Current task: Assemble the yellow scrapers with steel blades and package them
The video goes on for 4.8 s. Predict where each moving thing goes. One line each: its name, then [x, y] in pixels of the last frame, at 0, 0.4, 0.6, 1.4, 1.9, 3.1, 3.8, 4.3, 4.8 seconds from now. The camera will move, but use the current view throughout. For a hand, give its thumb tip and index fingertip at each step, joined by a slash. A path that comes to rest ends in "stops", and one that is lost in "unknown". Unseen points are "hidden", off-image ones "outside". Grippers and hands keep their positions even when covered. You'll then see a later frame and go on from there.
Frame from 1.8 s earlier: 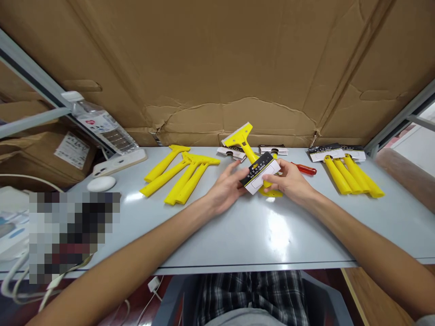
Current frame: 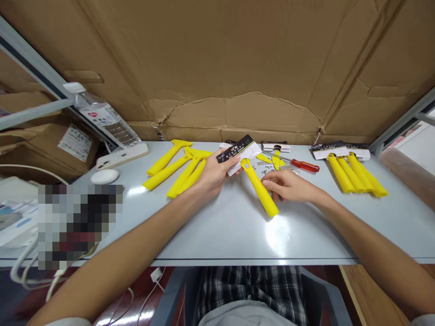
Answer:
yellow scraper with fitted blade: [256, 181] [260, 197] [263, 198] [263, 206] [261, 199] [261, 199] [279, 202] [353, 166] [334, 171]
black and white card sleeve: [239, 154] [249, 166] [249, 166] [255, 176] [256, 174] [256, 174] [262, 171] [337, 142] [321, 150]
left hand: [244, 157]/[237, 154] [254, 168]/[248, 165] [255, 168]/[247, 166] [254, 187]/[259, 177] [246, 207]/[243, 191] [247, 212]/[241, 189] unknown
right hand: [262, 185]/[262, 190] [262, 176]/[260, 168] [257, 189]/[265, 159] [260, 193]/[255, 184] [274, 205]/[272, 184] [274, 196]/[271, 190] [268, 183]/[269, 179] [345, 146]/[347, 140] [323, 149]/[331, 143]

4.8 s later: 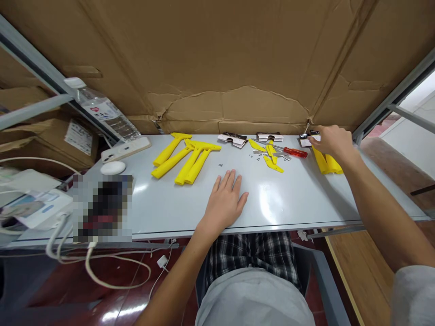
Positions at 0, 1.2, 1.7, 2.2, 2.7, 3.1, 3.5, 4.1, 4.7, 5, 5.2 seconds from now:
yellow scraper handle: [188, 164] [195, 153] [240, 178] [255, 184] stops
steel blade strip: hidden hidden hidden hidden hidden hidden [278, 155] [277, 148] [263, 152] [265, 152] [277, 154]
left hand: [245, 194]/[240, 177] [205, 137]/[193, 121] [246, 154]/[232, 149] [252, 166]/[242, 151] [247, 169]/[245, 157] [225, 150]/[225, 150] [226, 153]/[226, 155] stops
right hand: [310, 137]/[317, 132] [276, 150]/[276, 154] [277, 152]/[275, 154] [260, 165]/[254, 158] [256, 174]/[254, 173] [284, 153]/[281, 153] [282, 160]/[274, 154] [277, 169]/[279, 165] [273, 153]/[264, 153] [271, 153]/[262, 153] [284, 155]/[272, 153]

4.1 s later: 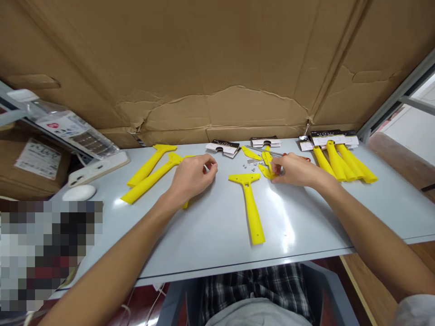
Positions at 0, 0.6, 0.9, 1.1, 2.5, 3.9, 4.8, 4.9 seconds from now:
steel blade strip: [275, 156] [259, 161] [262, 161] [276, 162] [244, 169] stops
left hand: [215, 166]/[216, 168] [216, 167]/[216, 169] [216, 166]/[216, 169] [216, 167]/[216, 169] [236, 175]/[233, 180] [235, 174]/[231, 173] [234, 170]/[231, 166] [234, 171]/[231, 164]
right hand: [276, 181]/[278, 176] [271, 161]/[261, 161] [269, 162]/[258, 162] [283, 163]/[269, 160] [253, 165]/[261, 159] [259, 166]/[260, 162] [256, 164]/[259, 165] [255, 165]/[259, 166]

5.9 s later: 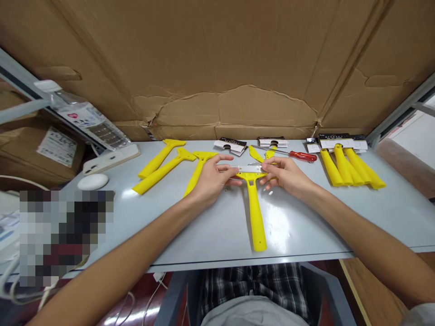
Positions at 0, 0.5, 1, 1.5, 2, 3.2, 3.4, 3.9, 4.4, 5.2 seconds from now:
yellow scraper handle: [256, 209] [258, 209] [258, 208] [259, 209] [252, 213] [248, 211] [249, 211] [247, 206] [248, 207] [251, 209]
yellow clamp plate: hidden hidden hidden hidden hidden hidden hidden [271, 160] [271, 156] [269, 148]
left hand: [241, 168]/[234, 159] [243, 168]/[232, 160] [244, 169]/[232, 160] [246, 172]/[233, 163] [240, 171]/[232, 161] [243, 169]/[241, 174] [243, 170]/[243, 173] [239, 167]/[238, 172] [241, 167]/[241, 172] [244, 168]/[246, 172]
right hand: [259, 168]/[262, 168] [261, 169]/[260, 164] [260, 169]/[261, 166] [262, 169]/[262, 163] [259, 175]/[260, 170] [258, 173]/[259, 173] [258, 174]/[259, 174] [275, 171]/[279, 168] unknown

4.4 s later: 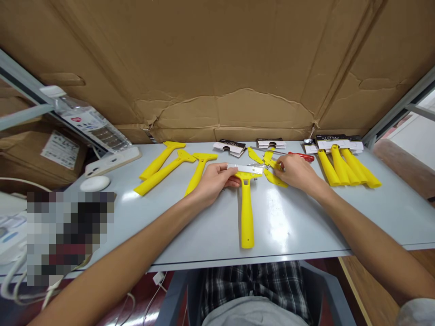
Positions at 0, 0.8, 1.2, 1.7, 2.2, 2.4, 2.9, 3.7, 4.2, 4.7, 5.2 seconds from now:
yellow scraper handle: [247, 207] [250, 209] [255, 210] [256, 213] [256, 212] [256, 212] [256, 214] [254, 212] [254, 211] [254, 209] [244, 208]
yellow clamp plate: [269, 157] [267, 150] [256, 161] [253, 170] [252, 173] [252, 173] [251, 175] [251, 176] [252, 175] [250, 174] [245, 171]
left hand: [240, 168]/[240, 173] [243, 169]/[245, 173] [247, 170]/[246, 175] [248, 172]/[250, 175] [248, 172]/[249, 175] [248, 172]/[249, 175] [250, 174]/[246, 179] [248, 174]/[247, 176] [241, 169]/[246, 173] [240, 167]/[243, 171] [251, 174]/[253, 179]

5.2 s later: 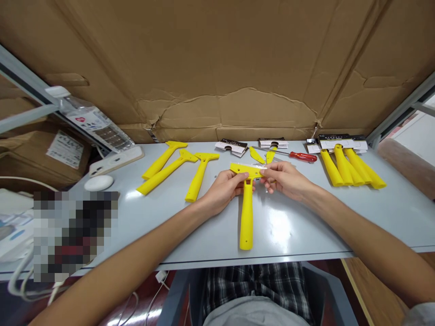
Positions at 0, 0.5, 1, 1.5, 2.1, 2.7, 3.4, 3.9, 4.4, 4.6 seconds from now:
yellow scraper handle: [247, 207] [245, 206] [241, 210] [234, 207] [226, 214] [248, 216] [269, 223] [267, 229] [266, 225] [263, 223]
steel blade strip: [249, 166] [248, 165] [248, 166] [249, 166] [257, 177] [263, 177] [260, 182] [260, 182] [266, 171] [263, 171]
yellow clamp plate: [247, 171] [247, 171] [246, 172] [247, 171] [253, 181] [261, 184] [261, 190] [263, 191] [261, 185] [258, 182]
left hand: [254, 174]/[255, 178] [249, 174]/[252, 179] [252, 177]/[251, 180] [250, 174]/[250, 178] [252, 187]/[251, 191] [248, 176]/[248, 177] [240, 171]/[241, 172] [257, 195]/[256, 184] [250, 184]/[248, 185] [247, 176]/[244, 177]
right hand: [257, 172]/[260, 177] [273, 158]/[275, 164] [254, 177]/[259, 184] [253, 178]/[260, 183] [253, 180]/[255, 185] [261, 181]/[262, 185] [264, 185]/[263, 184] [265, 184]/[263, 183] [265, 176]/[265, 173] [264, 176]/[266, 173]

